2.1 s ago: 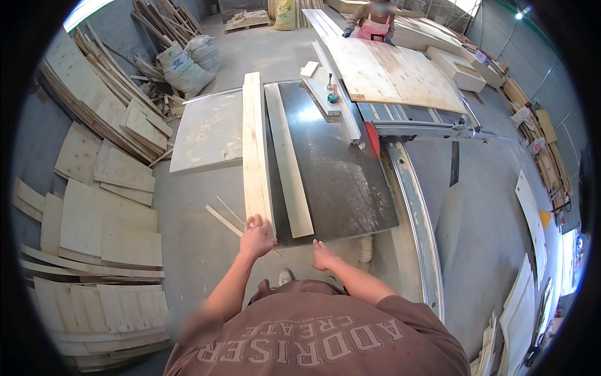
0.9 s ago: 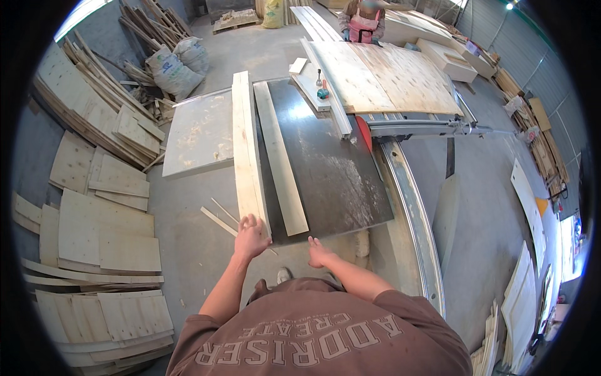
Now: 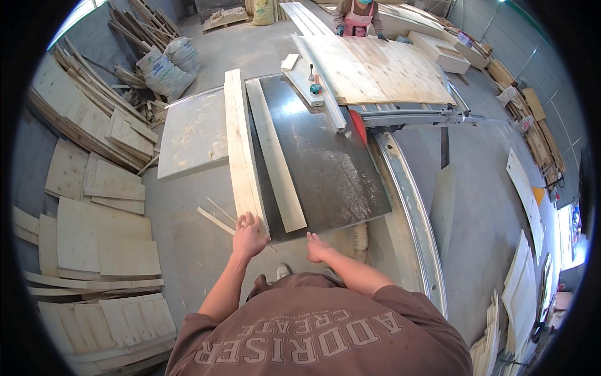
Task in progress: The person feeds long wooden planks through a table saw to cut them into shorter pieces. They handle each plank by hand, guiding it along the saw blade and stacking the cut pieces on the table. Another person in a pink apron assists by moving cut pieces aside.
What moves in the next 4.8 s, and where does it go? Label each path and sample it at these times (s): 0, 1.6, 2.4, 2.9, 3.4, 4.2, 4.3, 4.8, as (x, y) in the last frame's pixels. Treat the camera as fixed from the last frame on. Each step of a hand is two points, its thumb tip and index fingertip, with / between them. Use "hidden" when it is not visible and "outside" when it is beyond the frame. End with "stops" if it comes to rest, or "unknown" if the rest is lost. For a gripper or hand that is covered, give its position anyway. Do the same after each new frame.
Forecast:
long plywood strip: hidden hidden (340, 113) (348, 120) (355, 125) (371, 139) (375, 141) (383, 151)
left hand: (267, 239)/(256, 218) (256, 210)/(250, 206) (255, 181)/(249, 177) (267, 162)/(260, 155) (338, 155)/(337, 152) (365, 149)/(364, 147) (371, 150)/(368, 148) (386, 149)/(387, 150)
right hand: (312, 256)/(311, 249) (317, 221)/(319, 221) (351, 172)/(354, 175) (369, 165)/(380, 173) (383, 173)/(383, 177) (404, 198)/(403, 200) (408, 203)/(408, 205) (415, 230)/(416, 230)

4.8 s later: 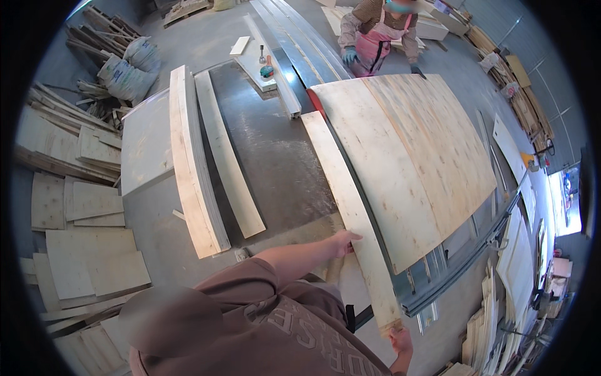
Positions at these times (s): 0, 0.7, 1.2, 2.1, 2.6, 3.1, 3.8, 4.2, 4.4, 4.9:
long plywood strip: (353, 214) (313, 211) (223, 160) (256, 256) stops
left hand: (360, 237)/(361, 235) (331, 274)/(334, 265) (235, 205)/(220, 185) (250, 317)/(238, 305) (267, 310)/(259, 301) (264, 311)/(259, 310) (261, 312)/(257, 311) (270, 315)/(264, 308) (285, 320)/(281, 310) (289, 325)/(283, 308)
right hand: (389, 329)/(390, 324) (372, 341)/(371, 337) (275, 278)/(298, 253) (305, 318)/(307, 315) (330, 316)/(328, 308) (326, 322)/(324, 315) (323, 325)/(321, 318) (325, 321)/(323, 314) (327, 315)/(326, 307) (334, 309)/(335, 301)

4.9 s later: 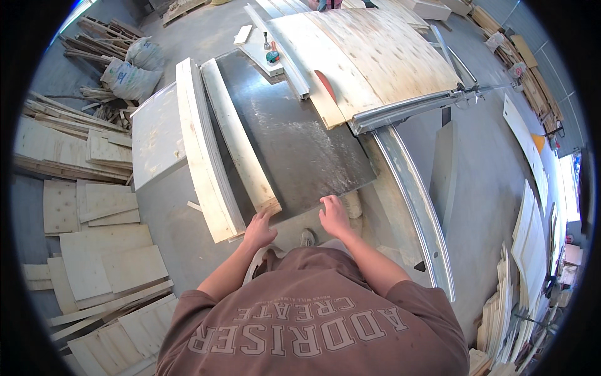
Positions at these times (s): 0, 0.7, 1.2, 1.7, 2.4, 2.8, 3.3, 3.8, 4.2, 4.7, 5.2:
long plywood strip: (321, 99) (328, 121) (332, 139) (341, 139) (324, 134) (252, 106) (228, 116) (227, 123) stops
left hand: (274, 230)/(269, 212) (265, 230)/(261, 214) (315, 208)/(317, 186) (348, 171)/(341, 166) (360, 194)/(360, 191) (262, 131)/(246, 124) (215, 166)/(201, 149) (216, 181)/(205, 161) (220, 184)/(210, 166) stops
right hand: (321, 212)/(322, 201) (348, 189)/(348, 164) (358, 209)/(363, 193) (373, 218)/(377, 203) (388, 253)/(407, 231) (285, 165)/(299, 148) (249, 163)/(254, 153) (299, 194)/(297, 182) (307, 198)/(308, 180) (307, 207)/(307, 186) (303, 215)/(308, 188)

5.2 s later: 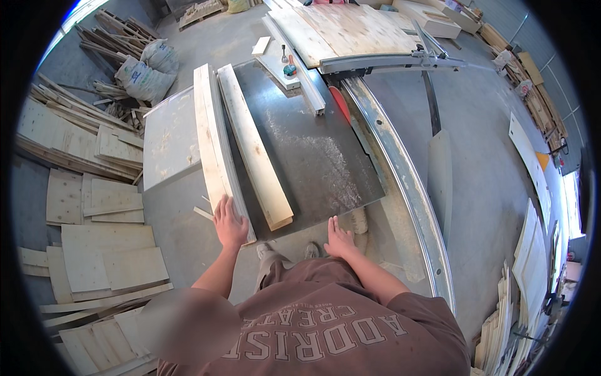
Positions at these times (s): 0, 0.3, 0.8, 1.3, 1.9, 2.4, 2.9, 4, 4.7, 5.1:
long plywood strip: hidden hidden hidden hidden hidden (331, 83) (331, 83) (359, 121) (362, 134) (367, 149)
right hand: (326, 246)/(333, 218) (328, 246)/(333, 218) (329, 245)/(333, 217) (328, 242)/(332, 216) (328, 240)/(331, 214) (328, 240)/(331, 214) (328, 231)/(332, 213) (367, 205)/(379, 180) (383, 223)/(393, 206) (395, 250)/(406, 230)

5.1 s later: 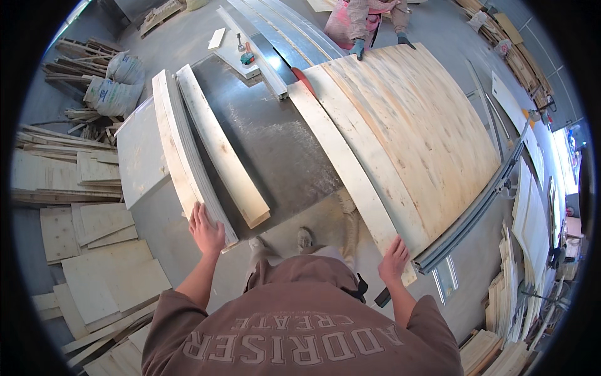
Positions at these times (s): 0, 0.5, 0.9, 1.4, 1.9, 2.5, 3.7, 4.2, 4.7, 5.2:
long plywood strip: (352, 174) (370, 172) (297, 130) (192, 140) (186, 149) (206, 153) stops
right hand: (388, 257)/(400, 237) (432, 266)/(443, 244) (388, 241)/(399, 215) (238, 188)/(247, 158) (232, 207)/(238, 198) (299, 230)/(300, 209) unknown

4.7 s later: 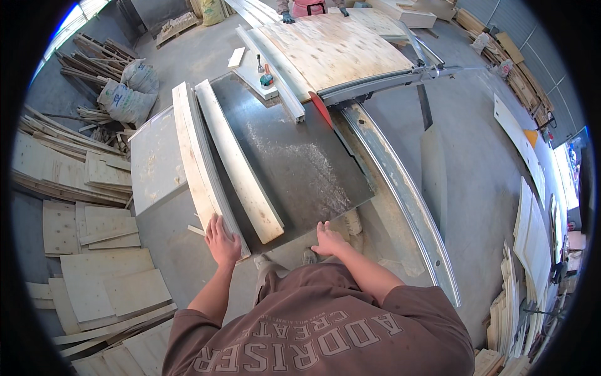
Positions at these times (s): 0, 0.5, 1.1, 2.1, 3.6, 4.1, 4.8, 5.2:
long plywood strip: hidden hidden (319, 120) (336, 147) (364, 197) (266, 150) (227, 153) (229, 157)
right hand: (314, 249)/(322, 222) (313, 249)/(323, 221) (316, 249)/(324, 222) (356, 210)/(359, 185) (400, 284)/(410, 259) (304, 207)/(309, 175) (244, 196)/(254, 196) (312, 227)/(308, 210)

